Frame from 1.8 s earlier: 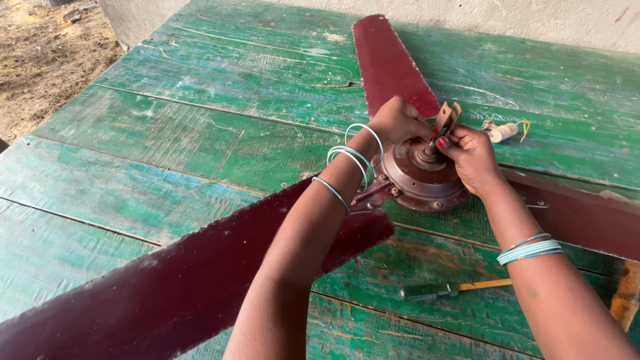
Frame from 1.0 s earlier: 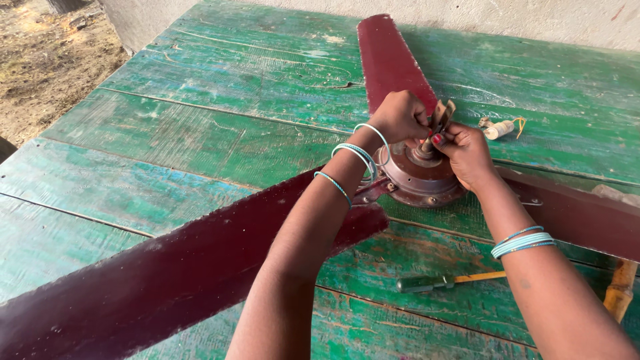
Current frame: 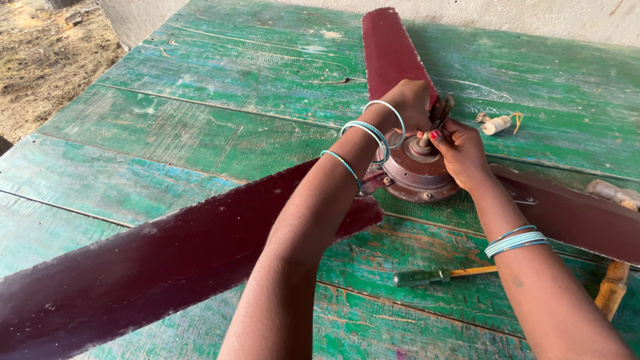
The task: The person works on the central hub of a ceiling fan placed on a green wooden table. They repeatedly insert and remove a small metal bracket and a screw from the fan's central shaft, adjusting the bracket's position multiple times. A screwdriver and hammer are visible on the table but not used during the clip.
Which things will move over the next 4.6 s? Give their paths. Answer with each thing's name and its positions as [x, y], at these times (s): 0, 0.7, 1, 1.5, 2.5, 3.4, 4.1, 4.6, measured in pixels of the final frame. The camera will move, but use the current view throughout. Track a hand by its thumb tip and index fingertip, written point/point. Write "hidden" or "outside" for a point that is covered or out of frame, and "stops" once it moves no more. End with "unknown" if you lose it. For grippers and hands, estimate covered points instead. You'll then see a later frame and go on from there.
small metal shackle bracket: [441, 112] [437, 112] [430, 111] [431, 112] [428, 111] [432, 112] [439, 107] [434, 109]
right hand: [430, 133]/[424, 128] [429, 133]/[424, 115] [439, 131]/[438, 112] [437, 123]/[434, 119] [439, 125]/[435, 120] [438, 127]/[437, 119] [432, 125]/[432, 101] [432, 122]/[426, 109]

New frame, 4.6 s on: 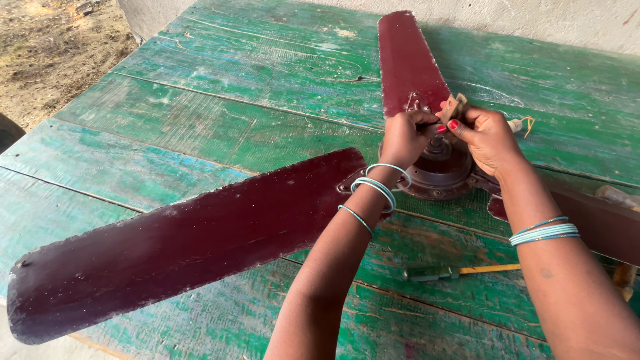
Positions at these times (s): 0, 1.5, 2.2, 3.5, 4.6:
left hand: [433, 129]/[434, 117] [435, 133]/[427, 126] [429, 141]/[421, 126] [432, 128]/[439, 108] [434, 135]/[441, 106]
right hand: [450, 123]/[444, 110] [449, 129]/[445, 121] [455, 137]/[451, 118] [449, 127]/[449, 88] [446, 122]/[447, 90]

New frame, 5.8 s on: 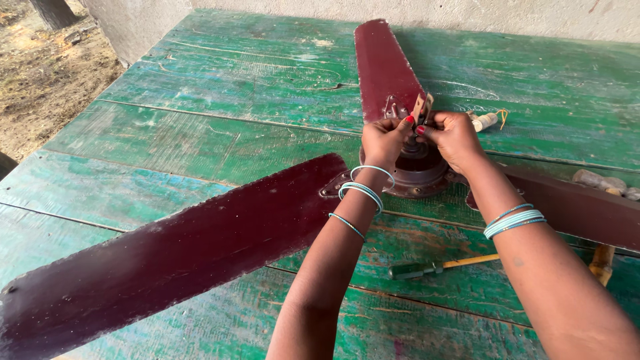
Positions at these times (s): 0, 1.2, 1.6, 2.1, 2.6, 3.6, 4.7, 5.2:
left hand: [411, 118]/[408, 130] [400, 122]/[407, 129] [420, 140]/[420, 152] [488, 217]/[471, 210] [492, 242]/[481, 229] [495, 219]/[496, 216] [472, 224]/[478, 212] [462, 199]/[468, 190]
right hand: [419, 128]/[415, 122] [442, 140]/[436, 118] [461, 147]/[451, 135] [481, 185]/[470, 156] [518, 233]/[499, 171] [506, 213]/[494, 180] [517, 218]/[516, 217] [482, 203]/[482, 198]

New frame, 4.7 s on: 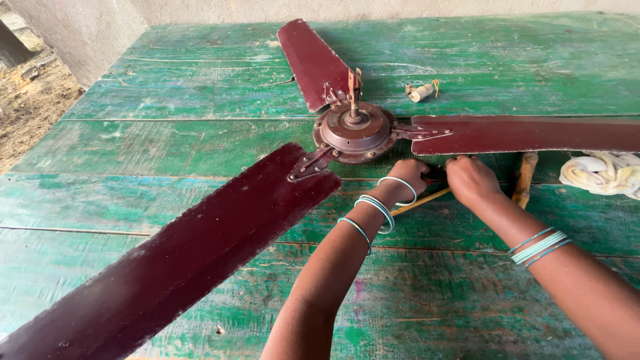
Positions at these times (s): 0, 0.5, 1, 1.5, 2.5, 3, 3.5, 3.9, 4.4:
small metal screw: hidden hidden [387, 128] [365, 110] [344, 102] [341, 105] [336, 106] [343, 103] [347, 102]
left hand: [422, 182]/[426, 171] [406, 159]/[411, 151] [381, 127]/[379, 132] [356, 95]/[364, 111] [338, 97]/[341, 109] [336, 96]/[338, 98] [333, 93]/[339, 118] [337, 105]/[342, 112] [340, 101]/[347, 101]
right hand: [455, 169]/[455, 169] [421, 158]/[421, 154] [390, 133]/[387, 126] [370, 115]/[368, 110] [350, 107]/[349, 99] [345, 109]/[344, 100] [342, 111]/[342, 102] [345, 110]/[345, 95] [350, 107]/[351, 92]

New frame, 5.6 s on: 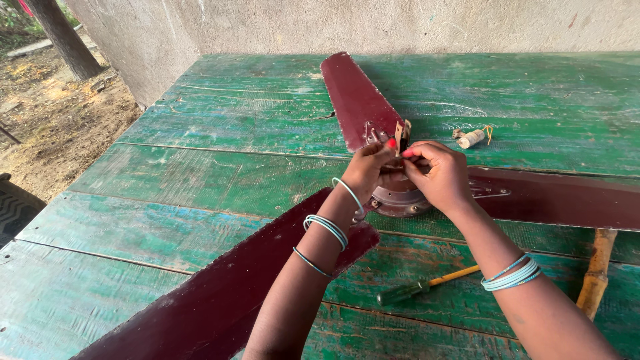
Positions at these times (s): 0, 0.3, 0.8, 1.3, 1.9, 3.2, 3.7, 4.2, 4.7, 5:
small metal screw: [400, 158] [399, 159] [399, 161] [397, 165] [435, 143] [419, 129] [411, 127] [412, 130] hidden hidden
left hand: [390, 145]/[399, 148] [387, 149]/[394, 159] [380, 147]/[392, 159] [389, 146]/[395, 159] [376, 150]/[382, 151] [399, 141]/[394, 123] [399, 141]/[396, 125] [399, 143]/[395, 126] [391, 142]/[391, 126] [392, 145]/[394, 124]
right hand: [406, 162]/[406, 152] [405, 162]/[404, 153] [406, 165]/[406, 156] [404, 169]/[404, 161] [433, 146]/[435, 136] [423, 129]/[424, 121] [416, 130]/[416, 120] [416, 132]/[413, 123] [414, 152]/[415, 110] [411, 151]/[412, 117]

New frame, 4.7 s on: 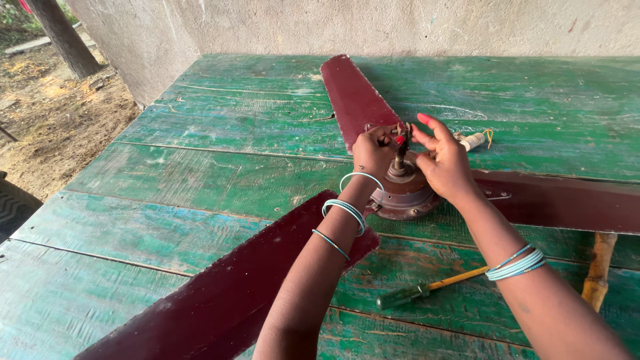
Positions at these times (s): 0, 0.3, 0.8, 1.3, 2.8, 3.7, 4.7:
left hand: [395, 146]/[395, 130] [395, 149]/[398, 127] [396, 136]/[397, 133] [395, 138]/[393, 133] [395, 159]/[393, 149] stops
right hand: [418, 156]/[420, 114] [415, 155]/[417, 121] [419, 151]/[417, 122] [412, 139]/[410, 126] [415, 150]/[412, 150] stops

